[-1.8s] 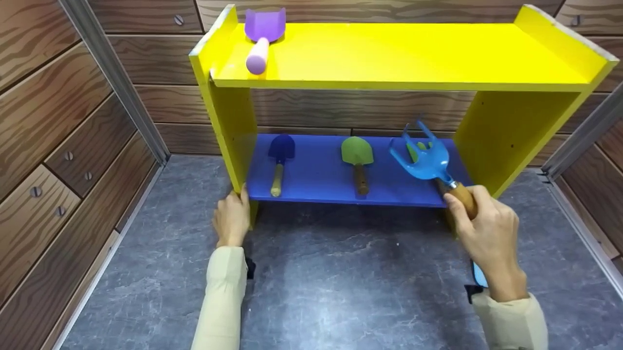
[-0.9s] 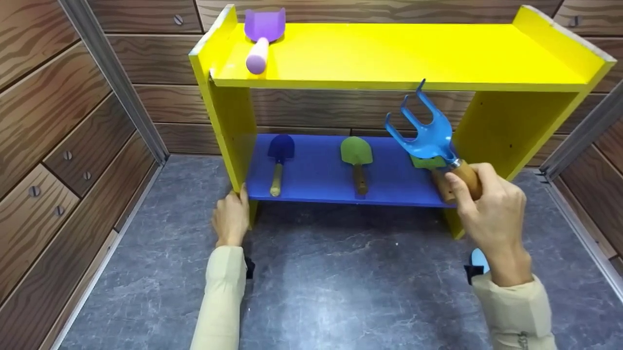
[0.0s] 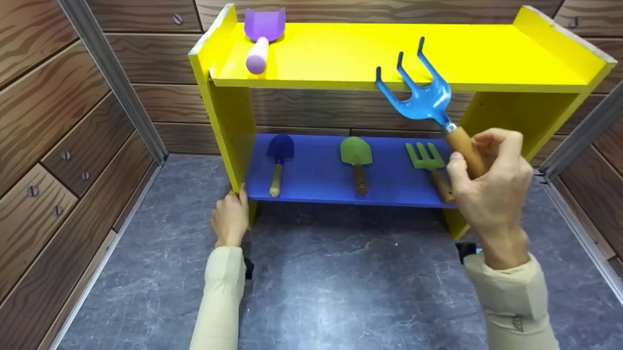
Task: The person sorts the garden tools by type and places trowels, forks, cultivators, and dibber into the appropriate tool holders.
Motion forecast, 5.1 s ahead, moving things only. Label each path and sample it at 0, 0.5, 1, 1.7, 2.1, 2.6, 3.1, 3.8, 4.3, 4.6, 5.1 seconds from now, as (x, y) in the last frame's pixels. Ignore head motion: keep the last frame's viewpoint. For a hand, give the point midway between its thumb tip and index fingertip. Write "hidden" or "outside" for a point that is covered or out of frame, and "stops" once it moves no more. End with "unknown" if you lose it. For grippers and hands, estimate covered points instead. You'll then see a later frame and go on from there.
blue three-pronged cultivator with wooden handle: (439, 115) (436, 87) (419, 63) (386, 45) stops
right hand: (472, 150) (477, 116) (461, 92) (406, 77) (402, 77) (415, 99) (433, 141) (446, 183) (457, 206) (464, 219) (472, 236)

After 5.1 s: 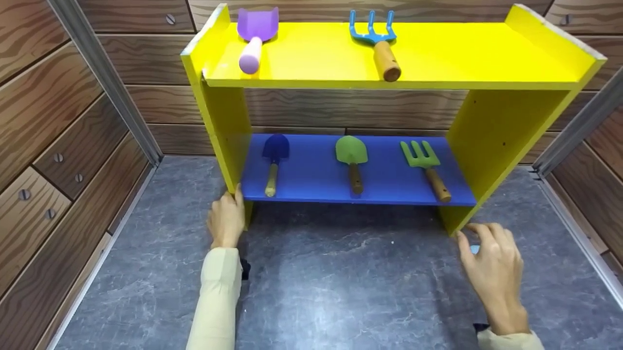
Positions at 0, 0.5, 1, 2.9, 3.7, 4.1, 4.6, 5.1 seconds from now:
light blue plastic trowel: (475, 251) (475, 251) (475, 251) (487, 277) (497, 256) (501, 254) (508, 242) (512, 216)
right hand: (467, 233) (473, 243) (477, 259) (501, 300) (511, 286) (512, 285) (518, 273) (519, 251)

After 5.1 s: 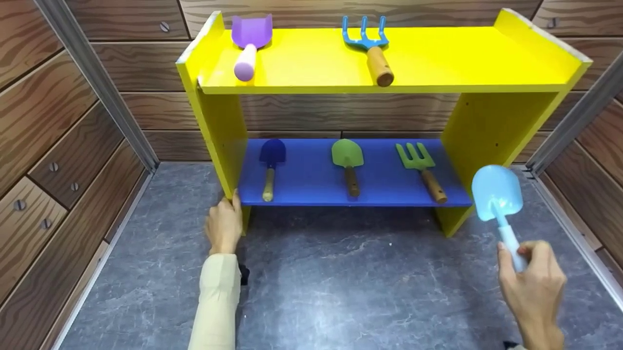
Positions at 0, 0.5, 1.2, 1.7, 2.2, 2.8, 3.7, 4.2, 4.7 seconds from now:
light blue plastic trowel: (501, 218) (502, 184) (513, 159) (518, 152) (529, 136) (547, 101) (500, 51) (489, 45) (491, 46)
right hand: (514, 250) (515, 219) (530, 197) (533, 190) (550, 175) (581, 146) (552, 58) (531, 56) (533, 66)

